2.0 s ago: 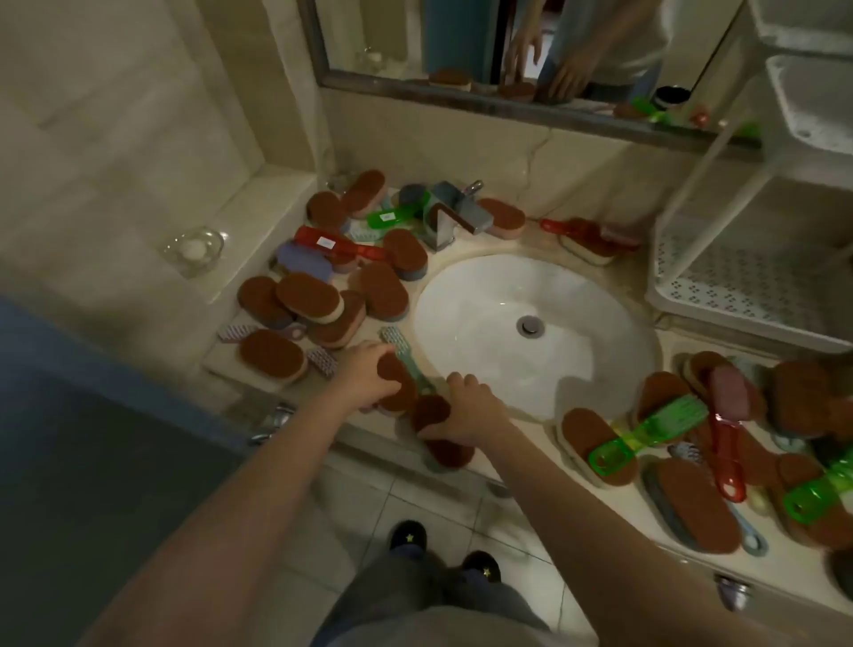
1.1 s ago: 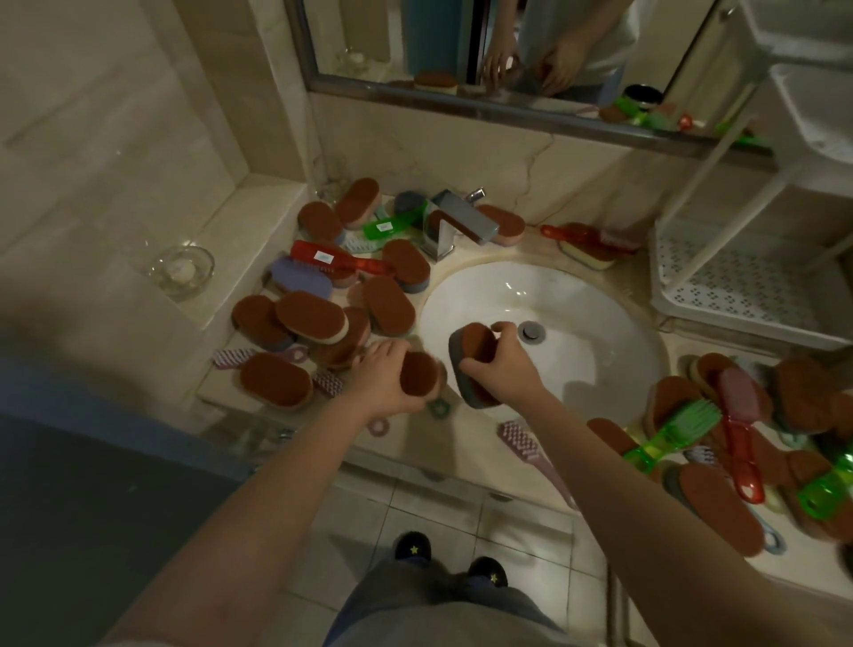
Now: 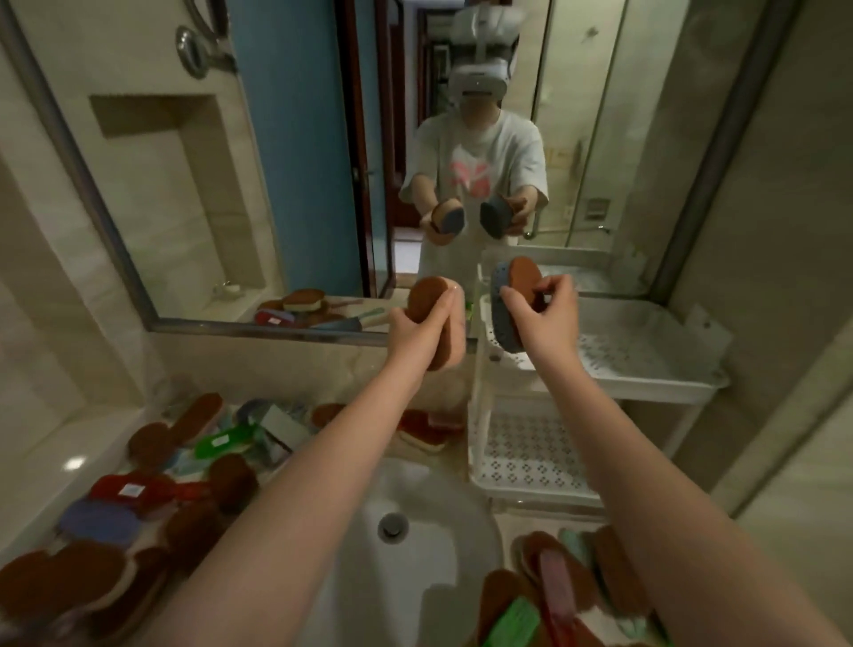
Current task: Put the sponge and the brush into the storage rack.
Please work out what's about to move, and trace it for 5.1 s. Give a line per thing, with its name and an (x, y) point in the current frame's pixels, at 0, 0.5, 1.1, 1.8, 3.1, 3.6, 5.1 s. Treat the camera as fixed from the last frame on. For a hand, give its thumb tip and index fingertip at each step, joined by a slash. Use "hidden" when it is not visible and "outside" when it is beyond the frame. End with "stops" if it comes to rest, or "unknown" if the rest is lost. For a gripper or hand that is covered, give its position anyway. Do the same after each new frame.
pink sponge with brown top: (437, 321) (491, 306) (548, 331) (594, 326) stops
blue sponge with brown top: (514, 303) (556, 332) (597, 327) (642, 321) (646, 331) stops
green brush: (510, 627) (510, 627) (510, 627) (510, 627) (510, 627) outside (561, 470)
red brush: (557, 596) (557, 596) (557, 596) (557, 596) (557, 596) (567, 635) (587, 445)
left hand: (449, 288)/(418, 307) (485, 288)/(470, 289) (551, 307)/(521, 300) (591, 331)/(589, 313) (474, 488)/(471, 482) outside/(498, 605) (542, 458)/(528, 453)
right hand: (501, 286)/(531, 291) (532, 316)/(560, 319) (582, 339)/(584, 321) (626, 326)/(620, 327) (518, 497)/(520, 484) (557, 616)/(587, 608) (581, 450)/(580, 453)

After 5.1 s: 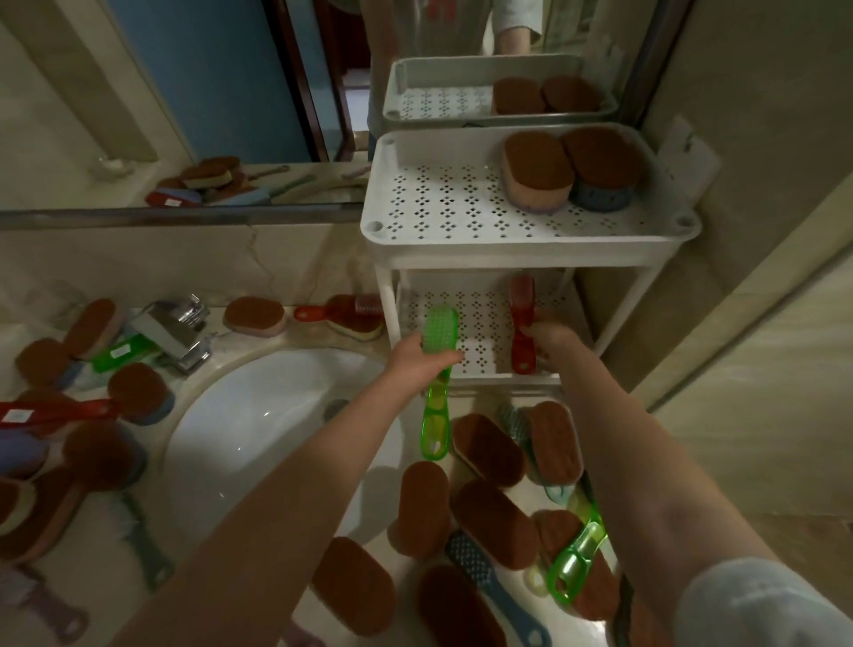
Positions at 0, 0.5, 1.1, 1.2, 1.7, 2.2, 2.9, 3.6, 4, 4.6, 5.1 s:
green brush: (437, 380) (440, 383) (440, 383) (443, 383) (451, 364) (504, 339) (501, 321) (524, 328) stops
red brush: (522, 324) (524, 315) (550, 330) stops
pink sponge with brown top: (422, 508) (422, 508) (422, 508) (422, 508) (422, 508) (422, 508) (422, 508) (422, 508) (419, 515) (397, 457) (301, 363)
yellow sponge with brown top: (488, 450) (488, 450) (488, 450) (488, 450) (488, 450) (488, 450) (488, 450) (488, 450) (476, 445) (456, 401) (407, 321)
left hand: (463, 346)/(451, 340) (462, 367)/(446, 349) (458, 370)/(442, 351) (457, 372)/(445, 352) (456, 349)/(449, 336) (500, 345)/(478, 321) (453, 383)/(455, 362) (449, 391)/(450, 375) (443, 482)/(401, 457) (409, 421)/(393, 419) (333, 307)/(325, 304)
right hand: (521, 327)/(523, 330) (521, 339)/(522, 328) (501, 359)/(526, 350) (500, 359)/(528, 350) (519, 349)/(518, 349) (524, 375)/(517, 381) (481, 355)/(492, 338) (500, 373)/(507, 356) (467, 455)/(488, 422) (444, 416)/(469, 374) (387, 330)/(433, 292)

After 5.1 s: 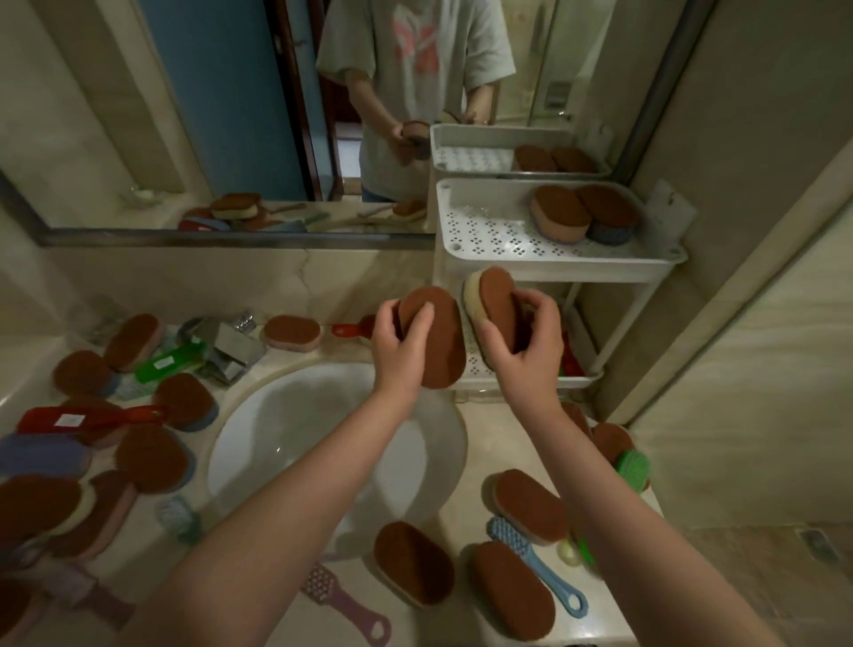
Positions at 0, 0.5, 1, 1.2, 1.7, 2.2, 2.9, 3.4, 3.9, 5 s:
pink sponge with brown top: (433, 336) (446, 200) (450, 198) (460, 195) (470, 220) (471, 213) stops
yellow sponge with brown top: (494, 312) (524, 168) (503, 208) (513, 207) stops
yellow sponge with brown top: (413, 563) (413, 563) (413, 563) (413, 563) (413, 563) (413, 563) (413, 563) (413, 563) (412, 563) (246, 543)
left hand: (430, 304)/(422, 302) (432, 162)/(430, 168) (430, 160)/(428, 153) (447, 156)/(437, 150) (474, 180)/(450, 167) (488, 231)/(477, 198) (460, 205)/(452, 197) (389, 391)/(385, 393) (346, 500)/(343, 497) (252, 541)/(234, 533)
right hand: (483, 318)/(510, 293) (504, 170)/(551, 152) (480, 204)/(499, 179) (498, 224)/(504, 189) (509, 208)/(511, 190) (509, 209)/(511, 191) (519, 211)/(518, 205) (423, 411)/(424, 397) (382, 577)/(376, 522) (299, 616)/(321, 558)

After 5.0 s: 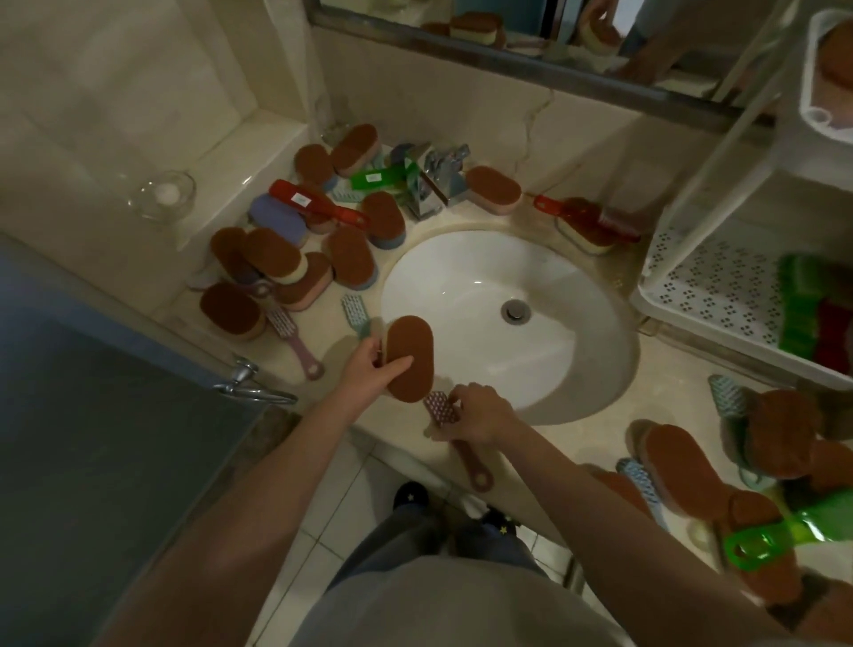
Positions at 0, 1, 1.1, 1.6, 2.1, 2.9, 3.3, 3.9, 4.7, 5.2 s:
yellow sponge with brown top: (408, 358) (619, 290) (630, 274) (654, 245) (645, 250) (706, 197) outside outside outside outside
pink brush: (457, 438) (709, 329) (724, 308) (694, 267) (674, 265) (693, 267) stops
left hand: (411, 358)/(398, 345) (611, 292)/(592, 282) (621, 276)/(603, 267) (640, 250)/(624, 238) (632, 253)/(622, 241) (698, 209)/(682, 184) (836, 54)/(801, 71) outside outside (794, 335)/(788, 313)
right hand: (426, 433)/(452, 401) (707, 285)/(705, 298) (729, 267)/(720, 275) (690, 252)/(675, 258) (652, 291)/(643, 281) (765, 225)/(765, 189) outside outside outside (844, 354)/outside

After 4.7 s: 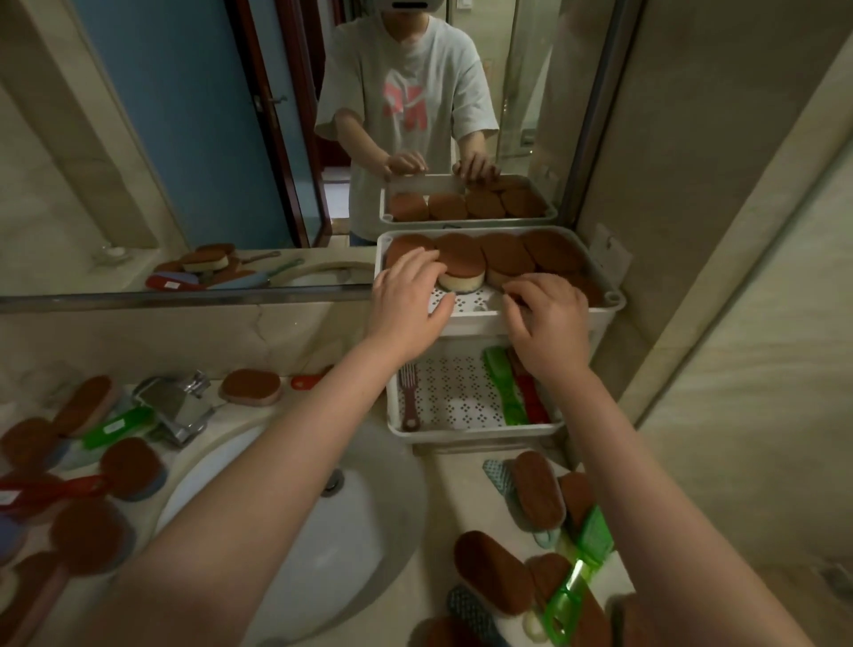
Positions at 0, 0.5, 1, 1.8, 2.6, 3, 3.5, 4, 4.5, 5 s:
pink sponge with brown top: (493, 571) (493, 571) (496, 571) (448, 500) (385, 313) (380, 287) (456, 263) (570, 227) (556, 240) (556, 237)
blue sponge with brown top: (537, 490) (537, 490) (533, 477) (492, 452) (452, 273) (448, 295) (451, 303) (471, 297) stops
left hand: (453, 288)/(446, 265) (462, 435)/(457, 418) (480, 582)/(487, 511) (462, 527)/(434, 479) (400, 335)/(361, 295) (395, 308)/(351, 264) (458, 284)/(427, 197) (488, 296)/(474, 247) (490, 295)/(499, 281) (478, 308)/(469, 308)
right hand: (510, 298)/(506, 290) (503, 427)/(509, 412) (508, 499)/(538, 457) (484, 464)/(498, 428) (462, 293)/(468, 245) (455, 298)/(436, 298) (484, 265)/(478, 208) (563, 242)/(594, 227) (548, 247)/(574, 230) (527, 302)/(540, 287)

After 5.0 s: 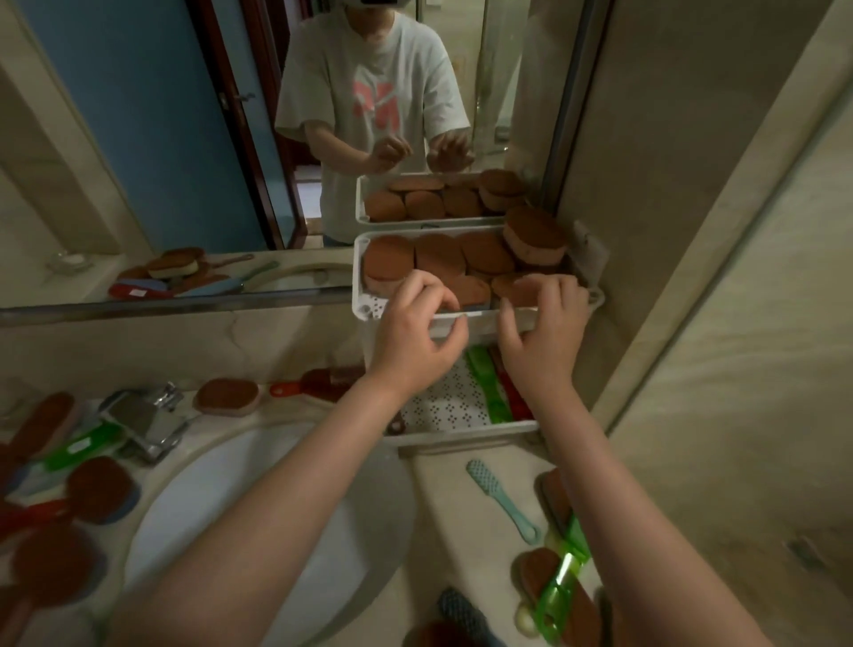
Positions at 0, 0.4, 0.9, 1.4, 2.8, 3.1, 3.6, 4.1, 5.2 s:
mint green brush: (503, 500) (503, 500) (482, 473) (467, 501) (452, 496) (454, 488) (414, 426) (406, 411) (409, 414)
green brush: (562, 582) (562, 582) (562, 582) (562, 582) (564, 555) (562, 537) (466, 398) (452, 381) (457, 379)
left hand: (460, 310)/(451, 310) (438, 427)/(433, 420) (406, 474)/(408, 475) (401, 479)/(401, 478) (449, 508)/(451, 516) (453, 502)/(457, 510) (416, 439)/(419, 444) (410, 421)/(411, 427) (415, 426)/(416, 431)
right hand: (509, 302)/(521, 287) (484, 412)/(490, 400) (482, 477)/(496, 458) (445, 471)/(461, 473) (558, 559)/(593, 577) (556, 549)/(581, 562) (462, 406)/(487, 403) (456, 399)/(461, 400) (452, 402)/(459, 390)

